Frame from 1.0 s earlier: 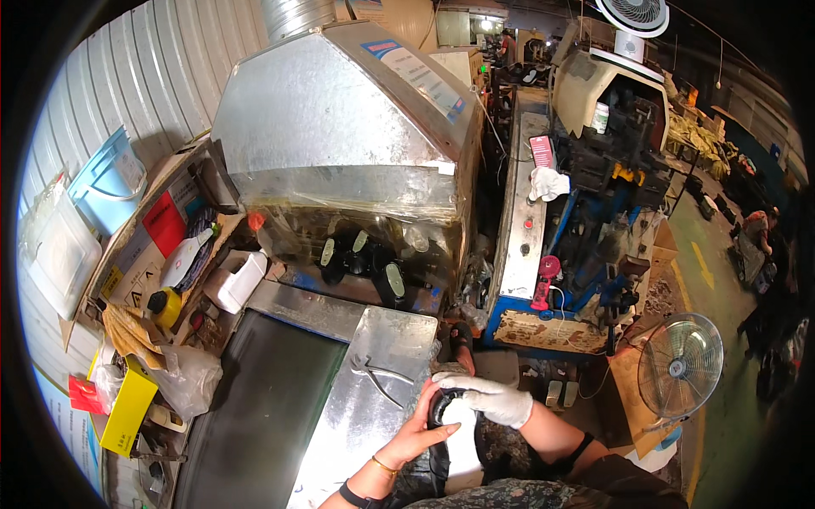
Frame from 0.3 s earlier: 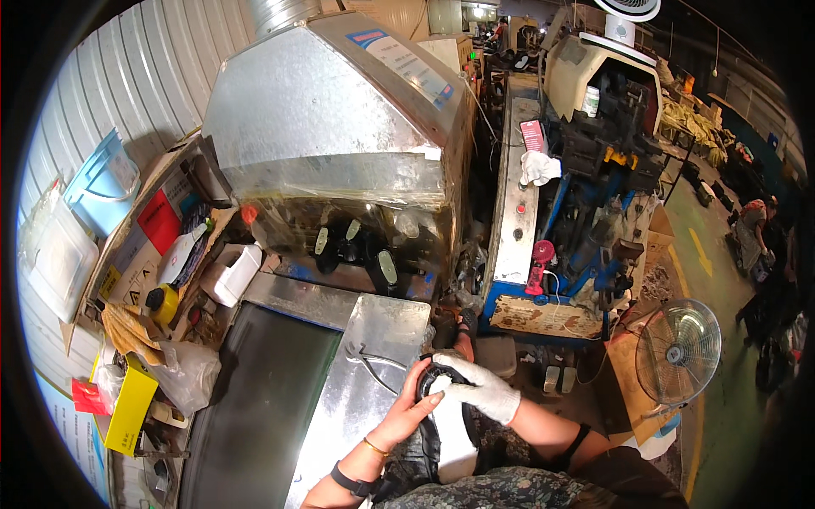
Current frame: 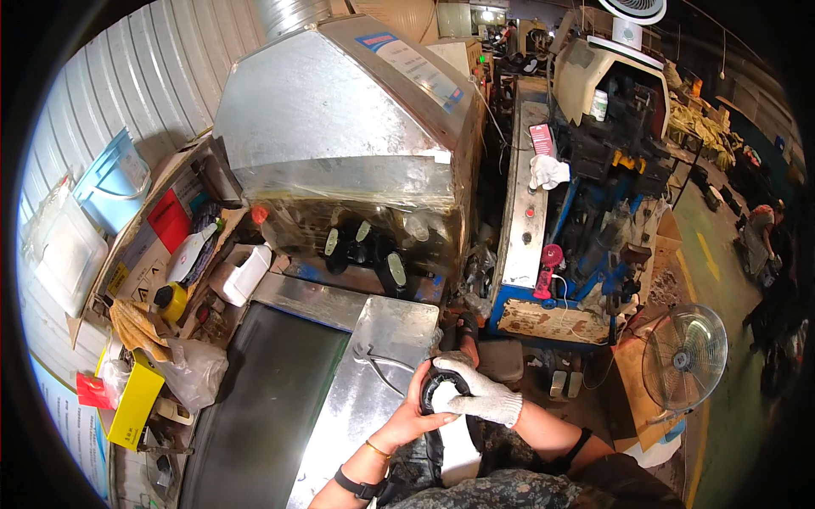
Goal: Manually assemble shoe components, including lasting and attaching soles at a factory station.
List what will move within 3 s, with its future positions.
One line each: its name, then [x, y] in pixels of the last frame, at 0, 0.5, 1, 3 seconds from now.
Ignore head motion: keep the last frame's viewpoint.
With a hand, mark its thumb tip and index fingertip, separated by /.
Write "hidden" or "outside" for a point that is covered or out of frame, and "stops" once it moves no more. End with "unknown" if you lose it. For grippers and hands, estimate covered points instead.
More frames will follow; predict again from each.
black shoe with white insole: [452, 430] [449, 433] [454, 427] [279, 268]
left hand: [454, 419]/[429, 363] [448, 416]/[428, 369] [459, 413]/[429, 367] [313, 270]/[299, 269]
right hand: [447, 405]/[443, 361] [435, 384]/[423, 369] [456, 338]/[428, 363] [416, 431]/[404, 423]

